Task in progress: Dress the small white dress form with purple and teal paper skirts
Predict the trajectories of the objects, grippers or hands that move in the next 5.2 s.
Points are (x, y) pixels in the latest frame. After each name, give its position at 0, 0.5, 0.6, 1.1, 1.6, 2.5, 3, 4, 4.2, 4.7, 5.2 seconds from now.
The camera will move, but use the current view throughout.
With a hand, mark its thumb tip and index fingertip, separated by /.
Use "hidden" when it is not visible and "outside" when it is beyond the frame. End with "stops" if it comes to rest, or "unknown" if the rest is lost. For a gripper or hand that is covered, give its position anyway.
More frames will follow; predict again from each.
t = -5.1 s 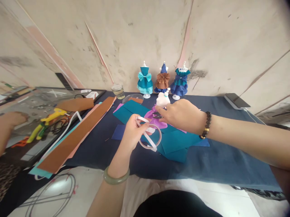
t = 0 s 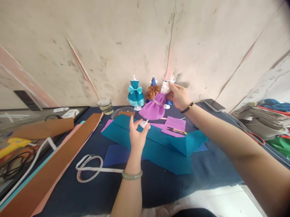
white dress form with purple skirt: (157, 102) (138, 104) (136, 105) (145, 103) (150, 104) (150, 129) (143, 127) (130, 126) (131, 127) (138, 127) (143, 129)
left hand: (148, 124)/(132, 116) (143, 121)/(140, 120) (143, 122)/(141, 121) (150, 123)/(149, 124) (151, 124)/(151, 130) (148, 128)/(146, 120) (141, 124)/(140, 119) (127, 125)/(127, 122) (128, 124)/(128, 121) (136, 124)/(135, 119) (139, 124)/(136, 118)
right hand: (168, 79)/(166, 86) (146, 75)/(145, 84) (144, 79)/(143, 86) (155, 74)/(154, 83) (159, 76)/(158, 83) (140, 101)/(137, 105) (151, 135)/(146, 129) (204, 129)/(199, 128) (190, 142)/(184, 141) (164, 151)/(164, 151) (163, 137)/(163, 139)

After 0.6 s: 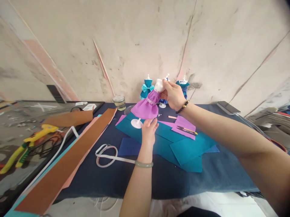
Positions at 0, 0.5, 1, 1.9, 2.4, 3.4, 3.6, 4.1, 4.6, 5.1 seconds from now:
white dress form with purple skirt: (150, 102) (160, 101) (164, 102) (164, 125) (158, 122) (145, 122) (145, 122) (152, 123) (156, 125) (159, 127)
long teal paper strip: (199, 145) (199, 145) (199, 145) (199, 145) (199, 145) (199, 145) (199, 145) (205, 139) (206, 138) (221, 136)
left hand: (157, 118)/(154, 118) (163, 120)/(162, 120) (165, 121)/(164, 127) (163, 123)/(159, 117) (156, 119)/(154, 115) (142, 120)/(142, 117) (142, 119)/(142, 117) (150, 119)/(148, 115) (153, 120)/(150, 114) (155, 123)/(153, 115)
right hand: (162, 77)/(159, 84) (172, 73)/(170, 82) (175, 75)/(174, 82) (156, 98)/(153, 102) (165, 130)/(160, 125) (218, 130)/(212, 129) (202, 141)/(196, 141) (174, 149)/(174, 148) (177, 133)/(176, 136) (176, 126)/(171, 131)

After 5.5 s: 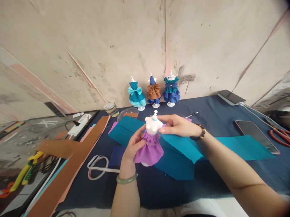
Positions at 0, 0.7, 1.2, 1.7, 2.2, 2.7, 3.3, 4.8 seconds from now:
white dress form with purple skirt: (150, 140) (155, 146) (155, 139) (145, 136) (135, 129) (136, 128) (136, 129) (139, 128)
long teal paper strip: (211, 148) (210, 154) (196, 156) (181, 179) (170, 198) (185, 184) (186, 175) hidden
left hand: (144, 140)/(147, 126) (149, 144)/(151, 131) (148, 132)/(148, 128) (141, 132)/(137, 121) (132, 128)/(125, 118) (135, 128)/(129, 120) (133, 128)/(130, 121) (145, 131)/(132, 118)
right hand: (159, 132)/(149, 119) (168, 133)/(150, 121) (154, 117)/(156, 122) (133, 109)/(150, 115) (143, 141)/(148, 145) (139, 150)/(149, 139) (148, 139)/(154, 144) unknown

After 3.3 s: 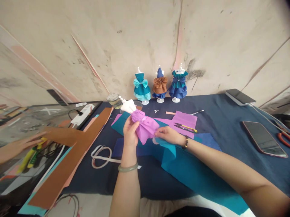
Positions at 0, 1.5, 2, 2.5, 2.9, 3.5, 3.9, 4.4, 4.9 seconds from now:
white dress form with purple skirt: (141, 122) (144, 121) (146, 119) (149, 120) stops
long teal paper strip: (196, 171) hidden (169, 139) (167, 138) stops
left hand: (139, 121)/(135, 114) (150, 125)/(137, 110) (147, 124)/(139, 110) (150, 126)/(148, 115) (150, 126)/(148, 115) (151, 126)/(148, 115) (151, 126)/(149, 114) (153, 127)/(149, 116) (152, 126)/(148, 118)

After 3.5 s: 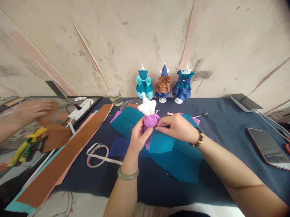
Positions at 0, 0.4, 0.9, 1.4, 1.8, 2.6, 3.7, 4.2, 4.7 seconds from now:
left hand: (152, 127)/(150, 116) (152, 128)/(150, 115) (154, 129)/(150, 116) (153, 128)/(150, 118) (152, 126)/(149, 117) (153, 127)/(149, 117) (154, 132)/(154, 121) stops

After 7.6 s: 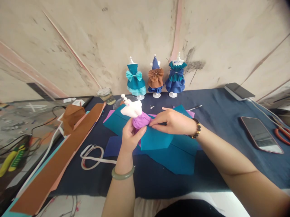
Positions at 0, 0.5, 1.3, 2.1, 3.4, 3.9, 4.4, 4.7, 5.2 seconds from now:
white dress form with purple skirt: (140, 121) (133, 118) (132, 119) (140, 120) (137, 121) stops
long teal paper strip: (161, 139) (146, 134) (146, 133) (157, 139) (155, 139) (154, 138) (158, 140) stops
left hand: (145, 127)/(143, 119) (138, 122)/(136, 115) (136, 123)/(135, 116) (142, 126)/(136, 111) (141, 127)/(135, 115) stops
right hand: (153, 127)/(149, 129) (144, 141)/(147, 129) (145, 143)/(146, 134) (148, 128)/(146, 129) (145, 129)/(148, 128) (149, 132)/(148, 132) (149, 130)/(145, 132) (146, 128)/(146, 130) (146, 130)/(146, 131)

